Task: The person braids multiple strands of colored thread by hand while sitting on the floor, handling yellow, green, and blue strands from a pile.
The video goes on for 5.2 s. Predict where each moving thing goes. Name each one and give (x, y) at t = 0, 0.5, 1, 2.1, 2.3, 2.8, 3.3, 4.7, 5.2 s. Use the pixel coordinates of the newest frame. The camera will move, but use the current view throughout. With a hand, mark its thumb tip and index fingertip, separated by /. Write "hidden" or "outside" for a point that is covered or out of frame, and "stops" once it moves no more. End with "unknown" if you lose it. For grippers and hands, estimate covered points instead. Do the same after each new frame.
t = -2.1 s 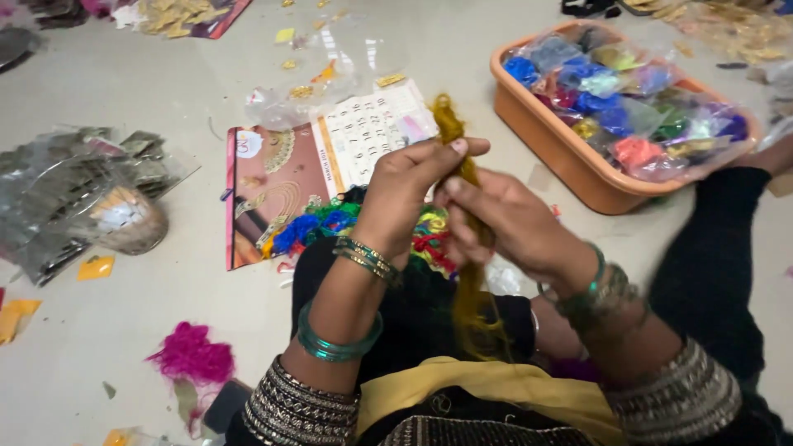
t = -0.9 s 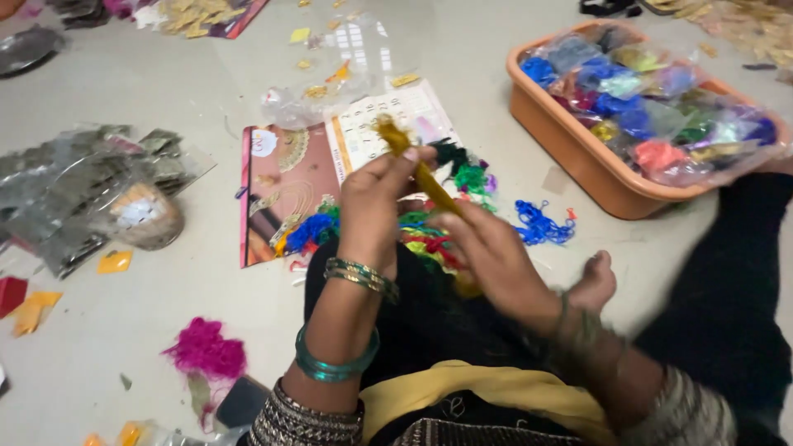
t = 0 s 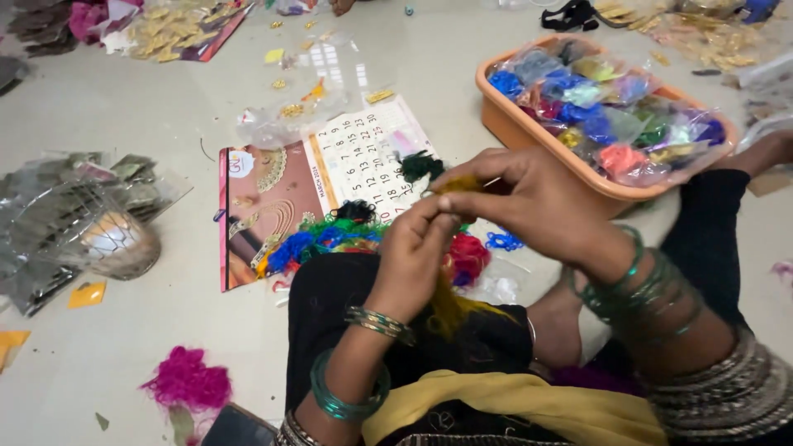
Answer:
mustard yellow thread bundle: (446, 275) (498, 201) (516, 252) (513, 186) (527, 179) (499, 246) (528, 197) (543, 192) (547, 214)
left hand: (449, 215)/(463, 214) (472, 259)/(462, 226) (507, 167)/(518, 170) (480, 256)/(483, 253) (478, 275)/(479, 253) (496, 194)/(505, 195) (470, 249)/(471, 218) (488, 289)/(489, 276) (541, 171)/(550, 162)
right hand: (451, 208)/(436, 188) (514, 109)/(506, 95) (504, 118)/(500, 107) (547, 78)/(546, 71) (550, 85)/(550, 76) (506, 134)/(504, 115) (541, 112)/(544, 90) (565, 85)/(570, 59) (549, 110)/(548, 87)

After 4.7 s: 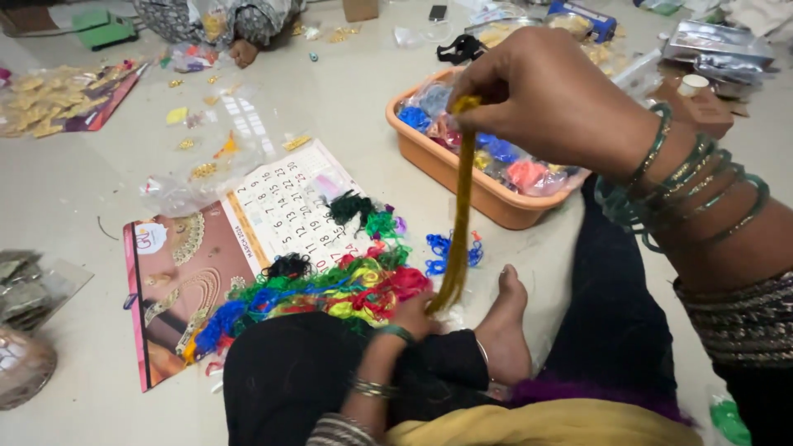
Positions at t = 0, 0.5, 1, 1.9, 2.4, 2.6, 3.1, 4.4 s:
mustard yellow thread bundle: (462, 211) (465, 236) (443, 199) (497, 219) (470, 228) (473, 205) (491, 205) (369, 226)
left hand: (432, 308)/(432, 295) (454, 195)/(461, 184) (427, 247)/(432, 263) (431, 214)/(424, 197) (461, 262)/(456, 266) (459, 279)/(463, 295) (422, 312)/(410, 302) (251, 171)/(269, 177)
right hand: (455, 117)/(455, 93) (446, 142)/(441, 120) (456, 133)/(454, 107) (471, 113)/(469, 91) (475, 130)/(471, 99) (481, 128)/(477, 103) (500, 115)/(502, 93) (523, 264)/(517, 276)

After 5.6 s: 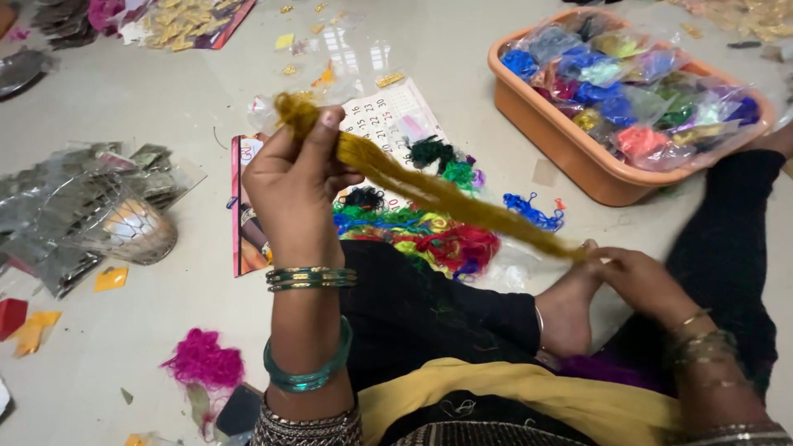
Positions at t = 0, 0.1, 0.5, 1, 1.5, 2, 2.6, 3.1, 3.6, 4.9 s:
mustard yellow thread bundle: (428, 188) (414, 215) (493, 207) (483, 220) (499, 218) (522, 219) (483, 219) (497, 214) (492, 206) (464, 201)
left hand: (334, 111)/(342, 110) (368, 114)/(372, 123) (491, 115)/(486, 133) (476, 112)/(474, 116) (485, 121)/(484, 118) (500, 127)/(497, 129) (460, 99)/(460, 104) (478, 107)/(478, 107) (451, 109)/(449, 107) (423, 111)/(425, 105)
right hand: (601, 262)/(596, 247) (607, 241)/(606, 222) (514, 197)/(494, 181) (511, 227)/(497, 210) (521, 220)/(497, 192) (543, 184)/(522, 179) (545, 247)/(537, 229) (501, 229)/(490, 211) (523, 244)/(506, 240) (519, 273)/(507, 267)

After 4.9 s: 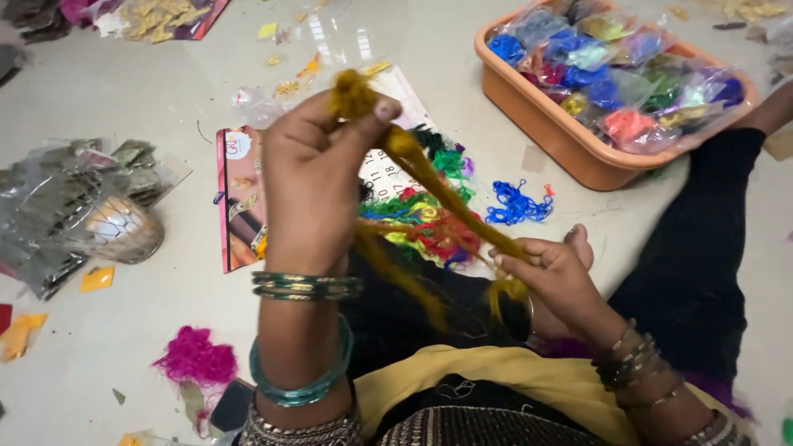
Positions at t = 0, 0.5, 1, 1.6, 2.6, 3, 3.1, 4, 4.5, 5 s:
mustard yellow thread bundle: (444, 196) (431, 223) (440, 191) (452, 225) (478, 231) (479, 235) (489, 239) (432, 213) (414, 234) (430, 237)
left hand: (391, 106)/(393, 100) (424, 120)/(424, 128) (376, 99)/(385, 99) (450, 151)/(456, 152) (440, 149)/(441, 149) (427, 158)/(426, 157) (427, 160)/(425, 164) (357, 123)/(350, 150) (379, 109)/(376, 112) (381, 73)/(378, 89)
right hand: (504, 265)/(493, 260) (584, 218)/(573, 203) (506, 272)/(503, 270) (483, 198)/(471, 167) (540, 245)/(519, 250) (590, 211)/(570, 194) (601, 199)/(570, 190) (574, 223)/(553, 213) (583, 248)/(578, 238) (496, 257)/(485, 246)

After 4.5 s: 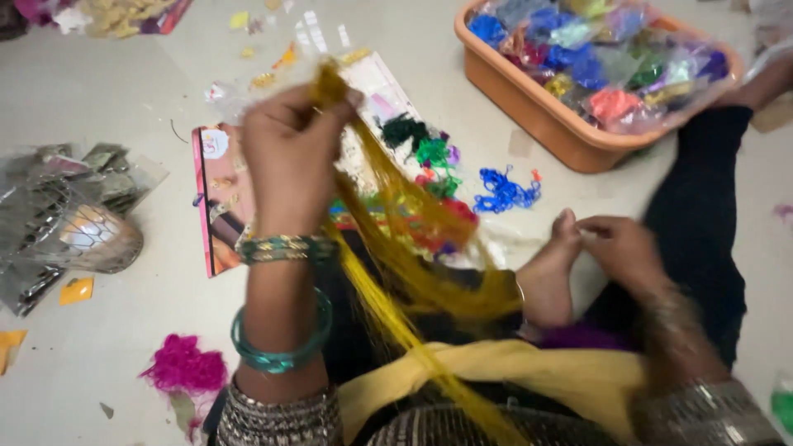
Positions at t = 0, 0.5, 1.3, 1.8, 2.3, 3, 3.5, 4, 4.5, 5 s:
mustard yellow thread bundle: (403, 229) (419, 230) (437, 238) (424, 212) (386, 220) (392, 239) (395, 214) (400, 210) (400, 225) (408, 239)
left hand: (360, 100)/(357, 104) (360, 61)/(357, 79) (378, 71)/(373, 91) (328, 88)/(328, 100) (273, 87)/(279, 91) (364, 73)/(354, 94) (284, 77)/(288, 91) (303, 111)/(301, 133) (298, 117)/(296, 137) (396, 95)/(390, 108)
right hand: (573, 234)/(567, 224) (487, 248)/(475, 236) (506, 276)/(488, 265) (577, 226)/(557, 235) (572, 249)/(557, 237) (428, 266)/(413, 230) (545, 230)/(524, 229) (595, 209)/(562, 207) (636, 192)/(563, 201) (628, 176)/(612, 166)

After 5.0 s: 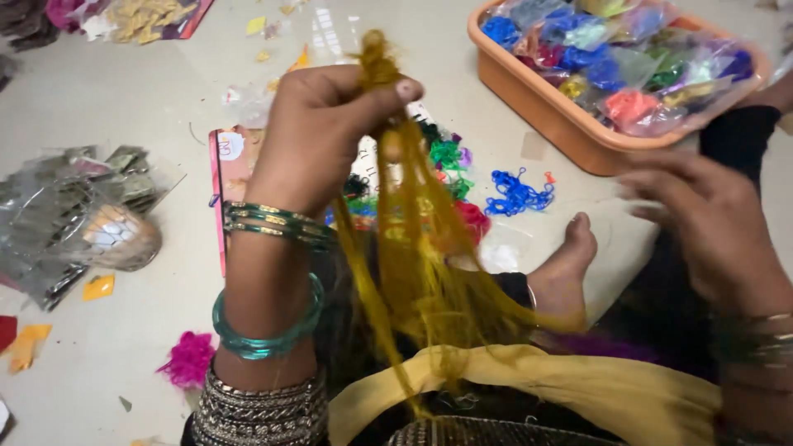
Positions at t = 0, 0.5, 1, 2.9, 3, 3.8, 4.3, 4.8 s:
mustard yellow thread bundle: (415, 235) (449, 213) (433, 197) (434, 219) (431, 227) (484, 212) (486, 214) (491, 227)
left hand: (404, 89)/(400, 104) (401, 69)/(402, 88) (350, 90)/(358, 96) (400, 94)/(394, 115) (419, 97)/(408, 119) (477, 20)/(483, 43) outside/(461, 16) outside/(513, 9)
right hand: (649, 175)/(633, 165) (502, 246)/(487, 234) (564, 245)/(543, 243) unknown

